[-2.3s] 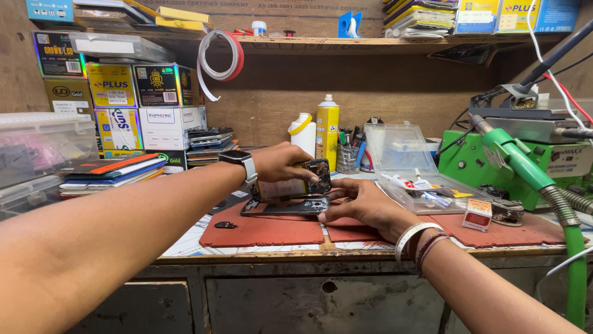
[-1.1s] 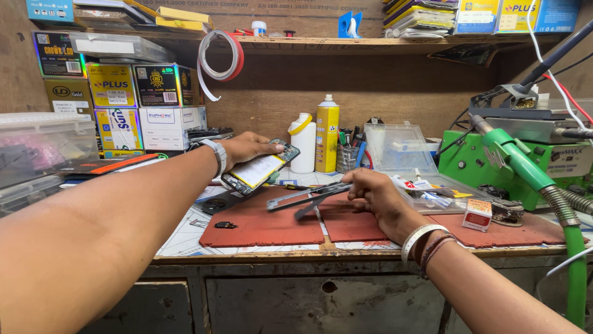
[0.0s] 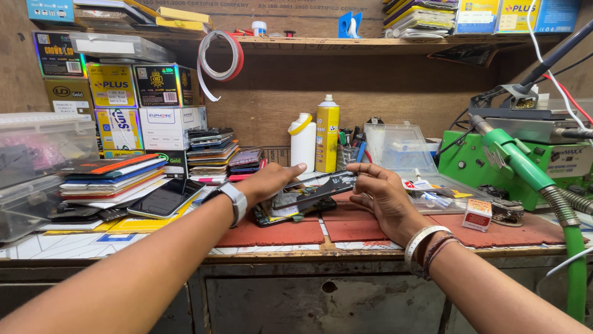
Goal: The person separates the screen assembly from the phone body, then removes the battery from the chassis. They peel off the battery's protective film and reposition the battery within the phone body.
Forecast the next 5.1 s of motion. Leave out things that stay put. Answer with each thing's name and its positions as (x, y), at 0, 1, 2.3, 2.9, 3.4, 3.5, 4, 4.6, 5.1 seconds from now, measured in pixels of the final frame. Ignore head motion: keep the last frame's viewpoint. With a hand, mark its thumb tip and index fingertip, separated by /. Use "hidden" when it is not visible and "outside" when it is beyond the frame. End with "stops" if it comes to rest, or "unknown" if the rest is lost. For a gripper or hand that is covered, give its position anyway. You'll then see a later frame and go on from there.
black phone housing frame: (312, 192) (316, 174) stops
left hand: (305, 167)/(300, 185) (305, 162)/(306, 163) (314, 173)/(309, 158) (312, 174)/(309, 157) (311, 170)/(306, 158) (313, 173)/(307, 159) (311, 177)/(306, 155) stops

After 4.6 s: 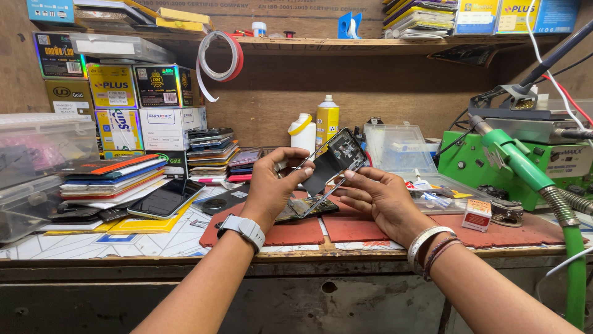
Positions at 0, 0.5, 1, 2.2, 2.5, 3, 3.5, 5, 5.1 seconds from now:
phone body with yellow-edged battery: (301, 210) (301, 210) (301, 210) (301, 210) (301, 210) (299, 206) (300, 205) (291, 182) (292, 182)
black phone housing frame: (322, 173) (321, 173) (333, 163) (347, 153) (347, 153) (347, 153) (349, 153) (341, 162) (341, 162)
left hand: (310, 171)/(308, 154) (307, 171)/(305, 155) (269, 155)/(272, 151) (282, 156)/(288, 155) (307, 201)/(294, 188) (307, 217)/(294, 191) (314, 204)/(307, 186) (285, 169)/(277, 165) (285, 170)/(278, 166)
right hand: (353, 173)/(349, 175) (355, 172)/(346, 175) (365, 165)/(361, 169) (375, 162)/(372, 166) (375, 161)/(371, 167) (376, 161)/(372, 166) (377, 160)/(374, 164) (363, 166)/(362, 172) (363, 167)/(362, 173)

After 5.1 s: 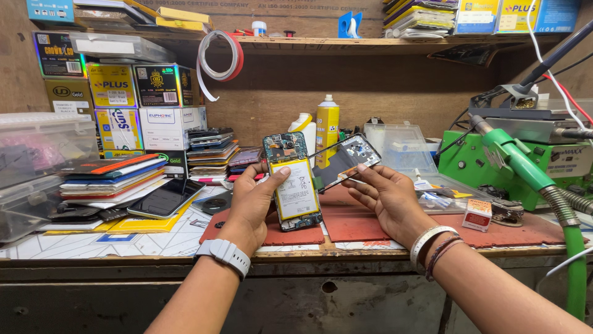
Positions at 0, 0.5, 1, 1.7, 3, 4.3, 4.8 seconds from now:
phone body with yellow-edged battery: (292, 182) (293, 183) (288, 181) (285, 181) (290, 191) (300, 213) (294, 212)
black phone housing frame: (341, 162) (341, 162) (339, 165) (337, 169) (351, 162) (333, 172) (330, 171)
left hand: (285, 170)/(278, 166) (275, 164)/(276, 166) (269, 164)/(271, 172) (262, 163)/(266, 172) (279, 179)/(272, 171) (293, 200)/(282, 199) (285, 183)/(294, 174)
right hand: (363, 167)/(362, 173) (362, 167)/(361, 173) (361, 167)/(358, 174) (361, 168)/(358, 173) (378, 165)/(375, 169) (363, 169)/(356, 173) (360, 169)/(353, 172)

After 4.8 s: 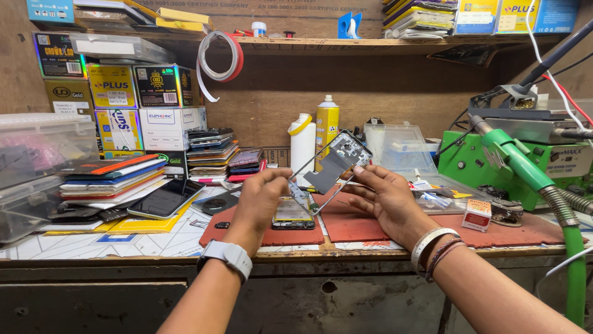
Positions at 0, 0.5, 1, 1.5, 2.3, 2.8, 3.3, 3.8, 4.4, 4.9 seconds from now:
phone body with yellow-edged battery: (293, 212) (293, 212) (293, 212) (293, 212) (293, 212) (300, 216) (283, 201) (315, 180) (333, 188) (324, 184)
black phone housing frame: (330, 172) (321, 178) (298, 176) (233, 180) (225, 197) stops
left hand: (285, 183)/(294, 174) (304, 188)/(303, 189) (278, 172)/(276, 173) (219, 161)/(217, 162) (297, 201)/(266, 190) (317, 218)/(291, 195) (303, 189)/(287, 197) (308, 167)/(312, 172) (325, 182)/(321, 177) (315, 183)/(312, 175)
right hand: (360, 169)/(352, 172) (352, 172)/(347, 175) (354, 169)/(343, 171) (354, 172)/(346, 173) (351, 173)/(344, 176) (349, 175)/(344, 175) (343, 181)/(337, 182) (342, 172)/(329, 182) (353, 180)/(338, 174) (335, 195)/(335, 173)

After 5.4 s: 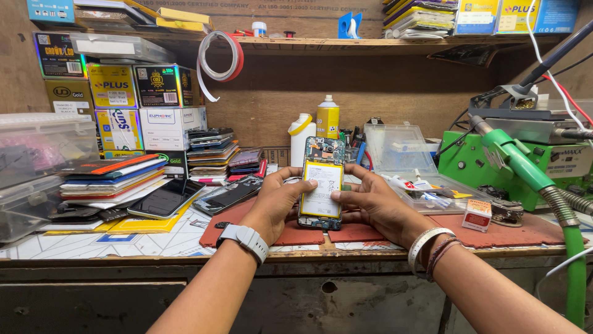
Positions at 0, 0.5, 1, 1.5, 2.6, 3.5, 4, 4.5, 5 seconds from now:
phone body with yellow-edged battery: (322, 184) (321, 185) (306, 180) (279, 174) (298, 181) (314, 186) stops
small thin metal pry tool: hidden hidden hidden (347, 202) (340, 196) (339, 168) (341, 174) stops
left hand: (315, 184)/(311, 174) (314, 183)/(310, 173) (297, 172)/(298, 165) (268, 173)/(270, 170) (289, 173)/(287, 162) (306, 179)/(305, 165) stops
right hand: (334, 195)/(332, 171) (334, 196)/(331, 173) (341, 183)/(334, 176) (351, 192)/(350, 190) (347, 200)/(353, 202) (348, 171)/(345, 172) (351, 174)/(348, 175) stops

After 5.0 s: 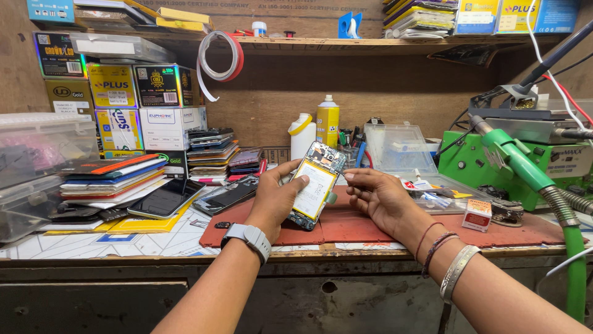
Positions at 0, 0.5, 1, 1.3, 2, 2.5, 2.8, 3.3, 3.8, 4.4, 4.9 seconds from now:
phone body with yellow-edged battery: (316, 186) (316, 186) (303, 183) (298, 182) (310, 184) (310, 184) (307, 185) (319, 188) stops
left hand: (307, 179)/(305, 162) (307, 178)/(305, 161) (295, 176)/(293, 162) (290, 175)/(286, 162) (305, 178)/(302, 161) (300, 178)/(300, 162) (297, 179)/(296, 164) (341, 221)/(318, 179) (333, 224)/(310, 169) stops
right hand: (352, 176)/(346, 173) (352, 175)/(346, 173) (346, 185)/(342, 184) (332, 199)/(330, 201) (333, 185)/(329, 167) (335, 184)/(336, 170) (326, 190)/(329, 200) (334, 189)/(339, 200) stops

